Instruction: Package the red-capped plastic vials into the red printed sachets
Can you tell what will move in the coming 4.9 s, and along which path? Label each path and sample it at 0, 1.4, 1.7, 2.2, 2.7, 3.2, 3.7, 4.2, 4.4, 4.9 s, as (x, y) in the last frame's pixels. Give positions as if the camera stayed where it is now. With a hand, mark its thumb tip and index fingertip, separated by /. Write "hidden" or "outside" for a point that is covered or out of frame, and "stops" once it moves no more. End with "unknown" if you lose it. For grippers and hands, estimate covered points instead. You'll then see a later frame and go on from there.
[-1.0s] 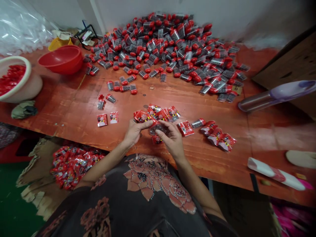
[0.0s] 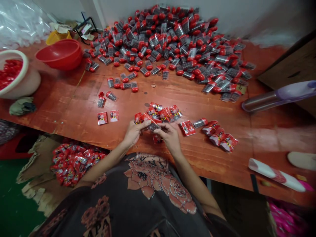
red-capped plastic vial: (152, 125) (159, 141) stops
red-capped plastic vial: hidden (203, 86) (178, 99) (163, 120) (163, 122) (163, 123) (160, 126) (156, 126) stops
stack of red printed sachets: (141, 118) (140, 109) (138, 109) (138, 111) (139, 113) (140, 114) (139, 114) (141, 114) stops
left hand: (151, 121)/(148, 120) (150, 107)/(148, 108) (146, 107)/(146, 109) (148, 110)/(147, 110) (148, 112)/(147, 113) (150, 115)/(149, 114) (148, 113)/(147, 113) (153, 115)/(149, 114) (153, 116)/(149, 113) (154, 119)/(149, 113)
right hand: (154, 130)/(155, 126) (203, 87)/(205, 82) (178, 106)/(182, 90) (161, 127)/(163, 112) unknown

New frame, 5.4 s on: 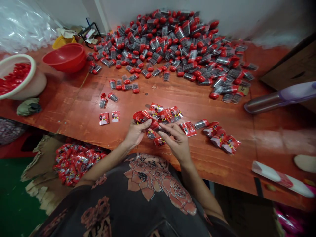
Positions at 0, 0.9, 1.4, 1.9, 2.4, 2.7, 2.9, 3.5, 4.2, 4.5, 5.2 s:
stack of red printed sachets: (141, 117) (140, 118) (142, 120) (142, 121) (132, 120) (134, 121) (133, 120) (133, 122) (142, 122) (142, 121) (138, 123)
left hand: (152, 120)/(147, 111) (152, 117)/(148, 117) (155, 125)/(151, 119) (154, 126)/(150, 121) (145, 119)/(143, 118) (145, 119)/(145, 120) (147, 121)/(144, 118) (146, 121)/(144, 121) (156, 129)/(151, 123) (155, 126)/(149, 123) (141, 118)/(146, 118)
right hand: (161, 133)/(159, 123) (159, 132)/(157, 122) (161, 132)/(160, 123) (161, 132)/(161, 122) (158, 136)/(156, 124) (158, 137)/(157, 125) (158, 137)/(157, 126) (158, 137)/(156, 125) (157, 134)/(162, 128) (157, 133)/(158, 125) (162, 126)/(162, 121)

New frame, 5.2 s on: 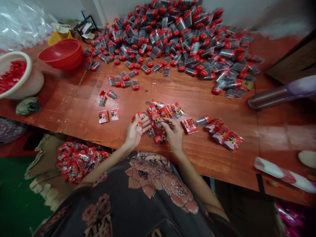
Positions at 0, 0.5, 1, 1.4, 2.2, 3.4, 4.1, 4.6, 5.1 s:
red-capped plastic vial: (157, 118) (158, 110) hidden hidden hidden hidden hidden hidden hidden
red-capped plastic vial: (218, 88) (218, 88) (198, 96) (181, 103) (156, 120) (157, 123) (155, 124) (154, 123) (154, 126)
stack of red printed sachets: (138, 121) (144, 113) (143, 109) (143, 108) (142, 110) (145, 115) (149, 115) (147, 114) (144, 118)
left hand: (141, 116)/(146, 115) (158, 116)/(156, 115) (146, 108)/(146, 108) (147, 106)/(147, 107) (149, 110)/(148, 112) (160, 122)/(155, 111) (157, 122)/(154, 115) (151, 120)/(149, 116) (153, 123)/(150, 119)
right hand: (162, 123)/(163, 118) (160, 118)/(156, 109) unknown

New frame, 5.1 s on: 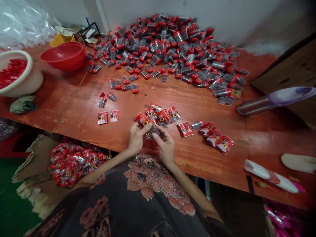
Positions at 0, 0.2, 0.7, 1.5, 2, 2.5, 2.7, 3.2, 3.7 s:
stack of red printed sachets: (143, 120) (144, 120) (147, 126) hidden hidden hidden hidden hidden hidden
bunch of vials in red sachets: (162, 115) (162, 115) (162, 115) (154, 123) (148, 128) (139, 133) (134, 136) (74, 166) (74, 166)
vial in red printed sachet: hidden hidden hidden hidden (151, 112) (151, 112) (151, 112) (151, 112) (147, 118)
vial in red printed sachet: hidden hidden hidden hidden hidden (124, 127) (122, 130) (109, 132) (123, 125)
left hand: (152, 125)/(149, 121) (153, 127)/(150, 122) (153, 133)/(152, 130) (154, 137)/(149, 126) (153, 144)/(145, 123) (140, 152)/(135, 130) (133, 154)/(129, 133) (71, 174)/(65, 166) (95, 154)/(82, 150)
right hand: (154, 134)/(156, 125) (152, 135)/(155, 126) (152, 138)/(155, 128) (157, 124)/(162, 113) (146, 124)/(150, 115) (136, 131)/(140, 123) (130, 134)/(135, 126) (76, 159)/(71, 150) (129, 124)/(134, 114)

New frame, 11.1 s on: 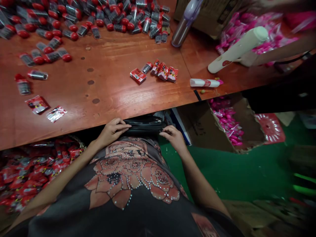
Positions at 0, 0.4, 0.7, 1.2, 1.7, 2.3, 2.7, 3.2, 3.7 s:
black zippered pouch: (144, 126) (141, 127) (136, 125) (135, 128) (135, 126) hidden hidden hidden hidden
black smartphone: hidden hidden hidden hidden (143, 128) (116, 109) (112, 103) (113, 99) (113, 103)
left hand: (127, 130)/(132, 126) (130, 137)/(132, 125) (126, 130)/(129, 129) (118, 129)/(120, 129) (116, 124)/(119, 123) (100, 105)/(109, 101) (94, 98)/(115, 97) (97, 93)/(115, 93) (99, 98)/(116, 97)
right hand: (160, 132)/(162, 132) (140, 131)/(141, 137) (131, 130)/(131, 131) (146, 126)/(145, 126) (156, 132)/(153, 130) (127, 112)/(125, 98) (124, 108)/(122, 96) (122, 132)/(116, 120) (120, 134)/(115, 123)

